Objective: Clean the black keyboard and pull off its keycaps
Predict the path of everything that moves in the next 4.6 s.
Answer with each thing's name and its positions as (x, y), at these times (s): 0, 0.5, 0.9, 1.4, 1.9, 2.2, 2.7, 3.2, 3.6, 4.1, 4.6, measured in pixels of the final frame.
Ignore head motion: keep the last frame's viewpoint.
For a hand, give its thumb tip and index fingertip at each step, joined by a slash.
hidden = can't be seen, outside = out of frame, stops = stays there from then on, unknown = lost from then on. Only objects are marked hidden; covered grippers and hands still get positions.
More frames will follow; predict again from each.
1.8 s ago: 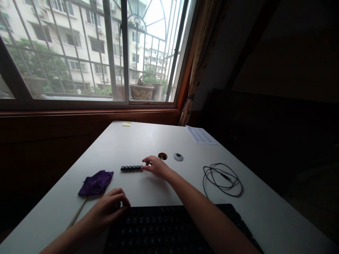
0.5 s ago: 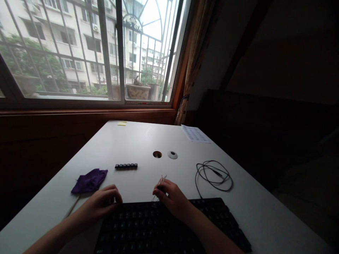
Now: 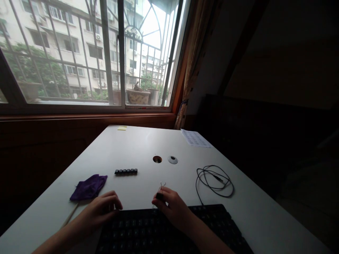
wire keycap puller with black handle: (159, 196) (160, 196) (161, 196) (163, 193) (160, 198) (156, 203) (159, 198) stops
right hand: (154, 201)/(156, 207) (153, 202)/(155, 207) (155, 200)/(157, 206) (156, 198)/(157, 203) (153, 205)/(154, 207) (151, 211)/(153, 212) (153, 206)/(157, 210) stops

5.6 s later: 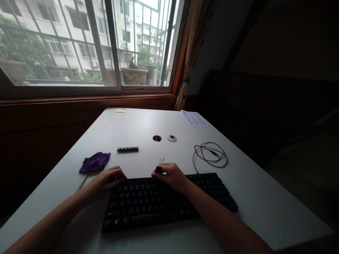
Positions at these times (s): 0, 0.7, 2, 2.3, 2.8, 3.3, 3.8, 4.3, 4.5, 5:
wire keycap puller with black handle: (159, 169) (163, 162) (167, 162) (167, 162) (167, 163) (175, 158) (171, 166) (166, 172) stops
black keycap: (156, 180) (157, 174) (155, 172) (155, 172) (154, 172) (153, 168) (153, 168) (154, 169) stops
left hand: (125, 179)/(125, 182) (124, 179)/(125, 182) (154, 166)/(155, 162) (154, 171)/(155, 165) (153, 173)/(153, 167) (152, 167)/(148, 164) (153, 168)/(149, 164) (152, 168)/(151, 161) (152, 169)/(151, 161) (153, 171)/(152, 163)
right hand: (153, 176)/(153, 176) (156, 169)/(155, 170) (159, 169)/(156, 167) (159, 169)/(156, 167) (158, 172)/(156, 170) (166, 159)/(163, 158) (164, 165)/(157, 164) (156, 173)/(153, 169) stops

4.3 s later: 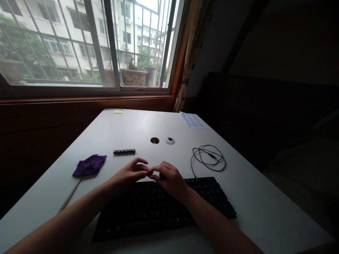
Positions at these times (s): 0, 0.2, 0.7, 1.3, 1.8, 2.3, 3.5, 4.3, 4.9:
wire keycap puller with black handle: (162, 176) (161, 177) (161, 178) (160, 177) (160, 177) (159, 177) (172, 164) (147, 147) (147, 146)
black keycap: (150, 174) (149, 174) (150, 175) (149, 174) (149, 175) (148, 174) (159, 162) (143, 149) (140, 151)
left hand: (148, 173)/(147, 165) (148, 173)/(147, 164) (149, 176)/(148, 167) (149, 175)/(148, 167) (147, 176)/(147, 164) (147, 176)/(147, 163) (147, 176)/(149, 171) (136, 181)/(149, 176) (141, 180)/(148, 180)
right hand: (152, 177)/(149, 173) (152, 177)/(149, 173) (153, 176)/(148, 173) (153, 175)/(148, 173) (152, 176)/(148, 175) (152, 176)/(147, 174) (160, 165)/(160, 162) (144, 151)/(143, 149) (140, 153)/(142, 147)

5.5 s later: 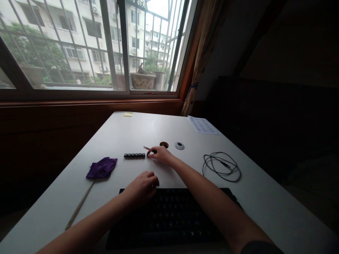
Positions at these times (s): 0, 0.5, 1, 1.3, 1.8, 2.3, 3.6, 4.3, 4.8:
wire keycap puller with black handle: (153, 150) (152, 151) (152, 151) (153, 151) (152, 151) (153, 151) (172, 176) (173, 180) (174, 179)
left hand: (153, 187)/(158, 188) (153, 187)/(159, 188) (153, 187)/(159, 188) (153, 187)/(159, 188) (153, 186)/(159, 188) (153, 187)/(159, 188) (154, 186)/(159, 188) (160, 192)/(164, 187) (161, 192)/(165, 188)
right hand: (149, 156)/(148, 154) (148, 156)/(148, 154) (148, 156)/(148, 154) (148, 156)/(147, 154) (148, 156)/(147, 154) (148, 154)/(147, 152) (167, 178)/(168, 183) (167, 182)/(174, 189) (169, 181)/(175, 189)

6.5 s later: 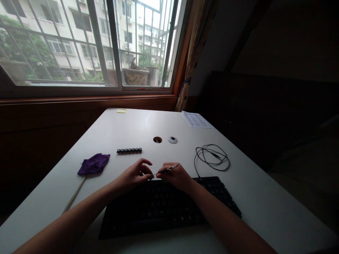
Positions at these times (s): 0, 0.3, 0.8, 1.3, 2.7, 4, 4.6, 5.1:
wire keycap puller with black handle: (166, 171) (165, 172) (165, 172) (165, 173) (181, 169) (165, 183) stops
left hand: (151, 176)/(152, 167) (151, 175)/(149, 167) (151, 175)/(148, 170) (151, 175)/(148, 173) (151, 171)/(142, 169) (152, 176)/(151, 172) stops
right hand: (158, 177)/(157, 176) (158, 178)/(155, 175) (159, 178)/(155, 174) (158, 179)/(156, 174) (174, 164)/(176, 170) (156, 180)/(153, 175) stops

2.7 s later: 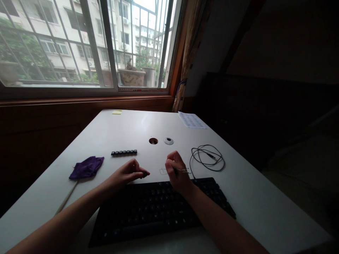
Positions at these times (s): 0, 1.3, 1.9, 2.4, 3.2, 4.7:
wire keycap puller with black handle: (175, 171) (159, 185) (159, 185) (158, 186) (158, 185) (145, 146)
black keycap: (145, 174) (146, 180) (146, 180) (146, 181) (146, 180) (141, 151)
left hand: (144, 174)/(136, 172) (145, 179)/(145, 175) (145, 179)/(145, 176) (144, 180)/(144, 175) (145, 180)/(144, 175) (145, 187)/(148, 185)
right hand: (168, 166)/(170, 172) (150, 183)/(147, 178) (150, 183)/(147, 179) (150, 183)/(147, 180) (149, 183)/(147, 180) (142, 152)/(142, 150)

